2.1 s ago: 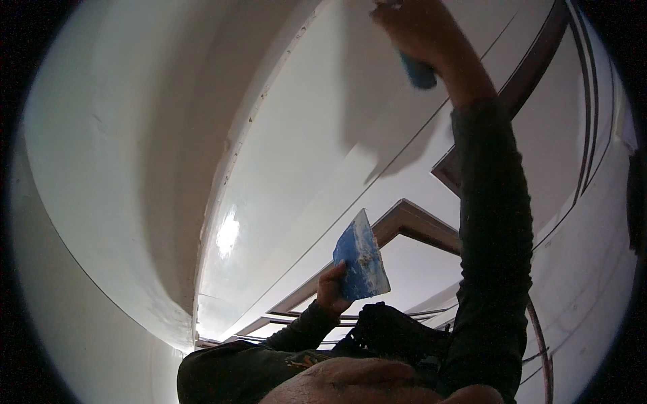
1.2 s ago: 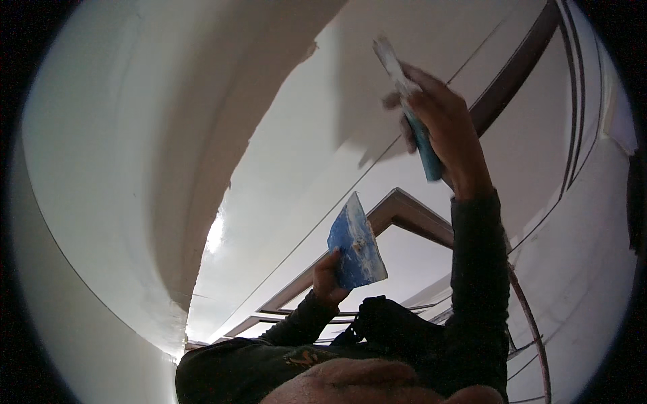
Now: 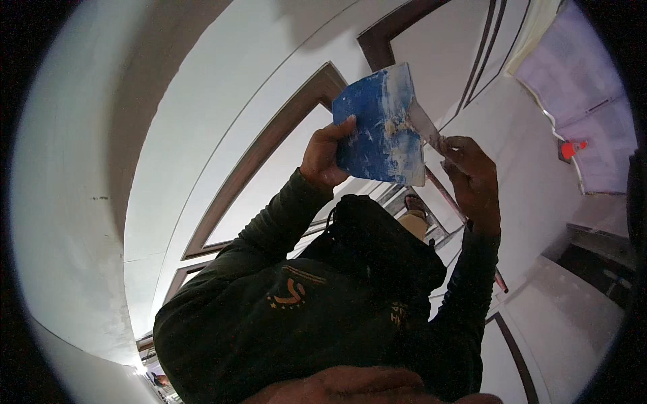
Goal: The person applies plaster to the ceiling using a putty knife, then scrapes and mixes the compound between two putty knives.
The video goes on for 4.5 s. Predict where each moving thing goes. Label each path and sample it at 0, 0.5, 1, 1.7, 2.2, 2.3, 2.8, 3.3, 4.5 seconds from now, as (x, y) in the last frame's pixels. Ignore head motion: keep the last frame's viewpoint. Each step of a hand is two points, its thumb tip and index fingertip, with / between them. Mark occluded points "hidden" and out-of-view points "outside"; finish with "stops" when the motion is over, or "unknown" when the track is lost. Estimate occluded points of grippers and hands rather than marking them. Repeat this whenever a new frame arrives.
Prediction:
wide blue plastic scraper: (380, 126) (393, 116) (414, 115) (432, 158) (426, 148) (423, 136) (404, 130) (406, 145) (404, 139)
metal putty knife with teal handle: (441, 144) (464, 166) (436, 188) (472, 172) (440, 207) (442, 204) (476, 225) (467, 202) (475, 178)
left hand: (352, 117)/(368, 115) (357, 111)/(382, 108) (384, 110)/(401, 108) (404, 144)/(423, 150) (399, 139)/(415, 142) (394, 126)/(410, 131) (382, 122)/(392, 118) (389, 133)/(393, 122) (391, 128)/(391, 122)
right hand: (448, 164)/(441, 143) (460, 180)/(456, 163) (445, 185)/(434, 175) (480, 176)/(457, 157) (446, 198)/(430, 200) (453, 199)/(435, 204) (475, 237)/(480, 228) (472, 216)/(475, 213) (480, 194)/(482, 182)

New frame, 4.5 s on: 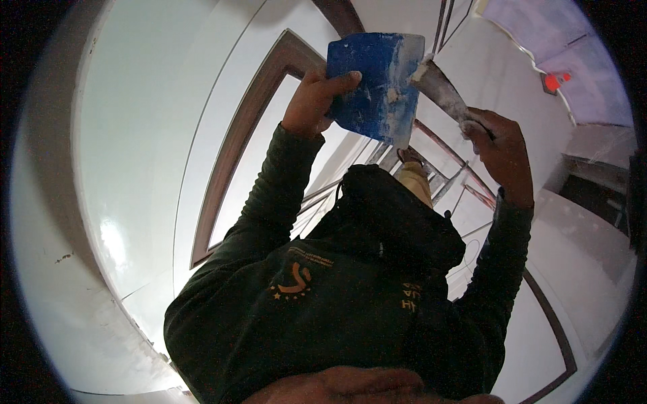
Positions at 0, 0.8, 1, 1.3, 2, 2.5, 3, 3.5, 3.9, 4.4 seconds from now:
wide blue plastic scraper: (376, 86) (334, 88) (332, 89) (326, 92) (326, 93) (328, 93) (334, 87) (328, 90) (335, 86) (355, 56)
metal putty knife with teal handle: (458, 109) outside outside hidden hidden hidden hidden hidden hidden outside
left hand: (359, 78)/(359, 74) (320, 81)/(319, 82) (320, 80)/(317, 85) (313, 83)/(310, 86) (310, 85)/(308, 92) (310, 84)/(311, 91) (317, 79)/(317, 86) (314, 83)/(309, 83) (318, 78)/(315, 82) (330, 53)/(336, 53)
right hand: (468, 123)/(467, 112) outside outside unknown

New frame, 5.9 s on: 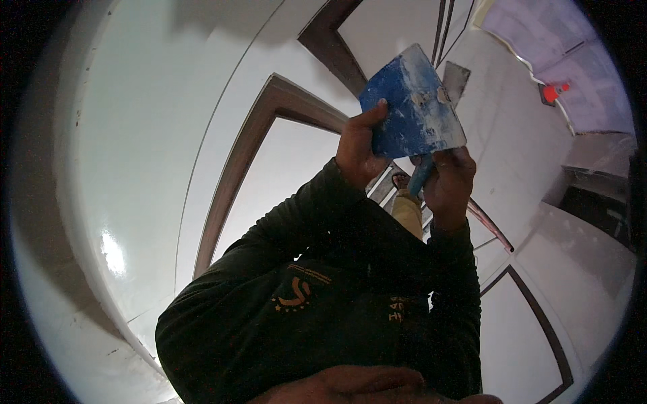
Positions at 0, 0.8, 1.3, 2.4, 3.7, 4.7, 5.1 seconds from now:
wide blue plastic scraper: (412, 107) (394, 106) (400, 118) (402, 122) (413, 140) (408, 144) (408, 148)
metal putty knife with teal handle: (440, 126) (463, 175) (450, 171) (434, 162) (458, 109) (420, 95) (426, 98)
left hand: (382, 101)/(399, 102) (375, 99)/(378, 93) (398, 128)/(390, 105) (401, 139)/(387, 115) (391, 122)/(401, 123) (398, 138)/(399, 138) (399, 142)/(401, 138)
right hand: (436, 146)/(431, 128) (476, 187)/(471, 169) (464, 181)/(458, 161) (451, 167)/(442, 150) (435, 136)/(429, 129) (426, 152)/(422, 139) (448, 121)/(444, 116)

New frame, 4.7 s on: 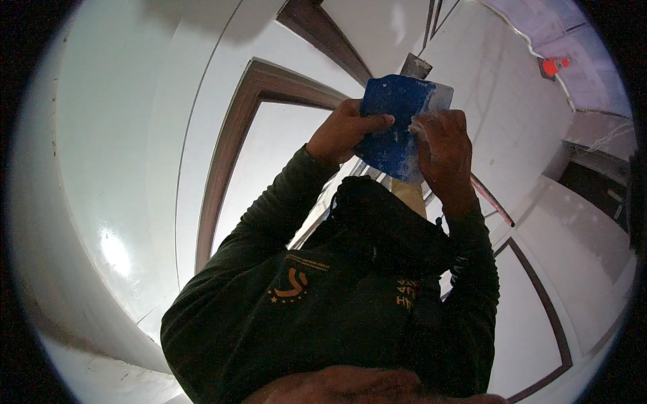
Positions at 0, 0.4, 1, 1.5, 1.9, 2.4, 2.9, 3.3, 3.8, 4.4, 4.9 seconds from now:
wide blue plastic scraper: (403, 125) (403, 129) (404, 131) (406, 142) (402, 141) (374, 115) (270, 121) (233, 138) (237, 138) stops
metal putty knife with teal handle: (413, 71) (421, 73) (429, 77) (435, 93) (431, 94) (391, 67) (287, 75) (219, 92) (222, 88) stops
left hand: (391, 120)/(392, 118) (392, 124)/(395, 118) (397, 126)/(392, 121) (396, 140)/(391, 136) (390, 137)/(389, 129) (359, 114)/(356, 105) (250, 126)/(252, 120) (217, 143)/(224, 138) (218, 143)/(227, 139) stops
right hand: (424, 134)/(418, 120) (448, 100)/(443, 94) (448, 112)/(448, 101) (459, 91)/(455, 81) (448, 91)/(444, 79) (434, 37)/(430, 33) unknown

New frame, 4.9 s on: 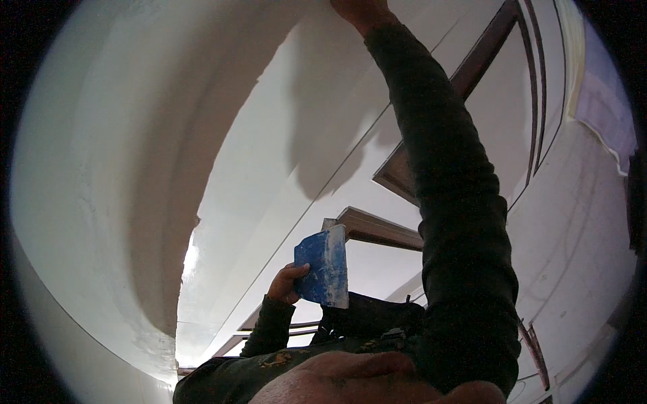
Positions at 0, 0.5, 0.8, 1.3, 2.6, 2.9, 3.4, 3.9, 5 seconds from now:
wide blue plastic scraper: (322, 267) (326, 267) (326, 266) (326, 267) (330, 261) (338, 224) (362, 219) (352, 227) (319, 247)
metal putty knife with teal handle: (329, 225) (333, 225) (333, 226) (333, 225) (338, 220) (350, 200) (373, 158) (397, 158) (382, 46)
left hand: (308, 264)/(318, 261) (309, 265)/(319, 263) (309, 266)/(320, 262) (310, 265)/(322, 262) (314, 260)/(325, 257) (319, 230)/(339, 217) (339, 218)/(361, 210) (333, 228)/(351, 212) (304, 249)/(316, 238)
right hand: outside outside outside outside (342, 3)/outside (421, 110)/(424, 91) (369, 221)/(362, 202) (394, 165)/(399, 141) (380, 30)/(388, 34)

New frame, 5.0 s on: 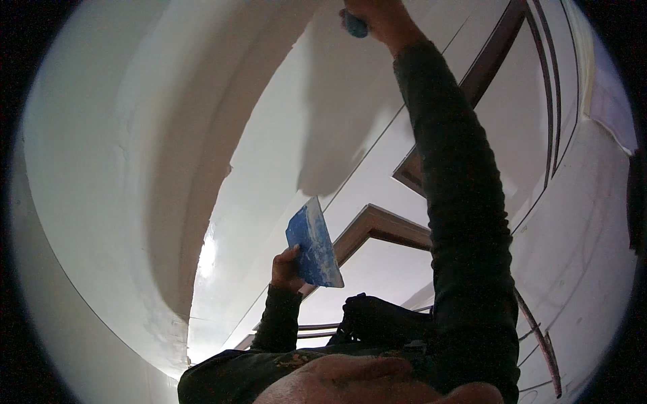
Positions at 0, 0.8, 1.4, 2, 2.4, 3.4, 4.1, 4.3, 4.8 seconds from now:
wide blue plastic scraper: (313, 245) (311, 245) (314, 244) (315, 245) (314, 250) (316, 259) (314, 262) (318, 255) (310, 252)
metal putty knife with teal handle: (353, 20) (319, 27) (336, 20) (341, 40) (343, 39) (312, 80) (295, 140) (340, 179) (343, 240)
left hand: (295, 247)/(311, 236) (291, 247)/(310, 234) (295, 244)/(311, 238) (298, 245)/(313, 237) (297, 251)/(311, 244) (300, 258)/(313, 255) (302, 262)/(316, 260) (304, 257)/(325, 252) (295, 256)/(316, 247)
right hand: (348, 5)/(356, 7) (312, 6)/(317, 9) (329, 10)/(329, 7) (316, 25)/(324, 31) (336, 8)/(328, 9) (307, 84)/(302, 78) (300, 143)/(291, 140) (350, 183)/(335, 174) (352, 249)/(346, 229)

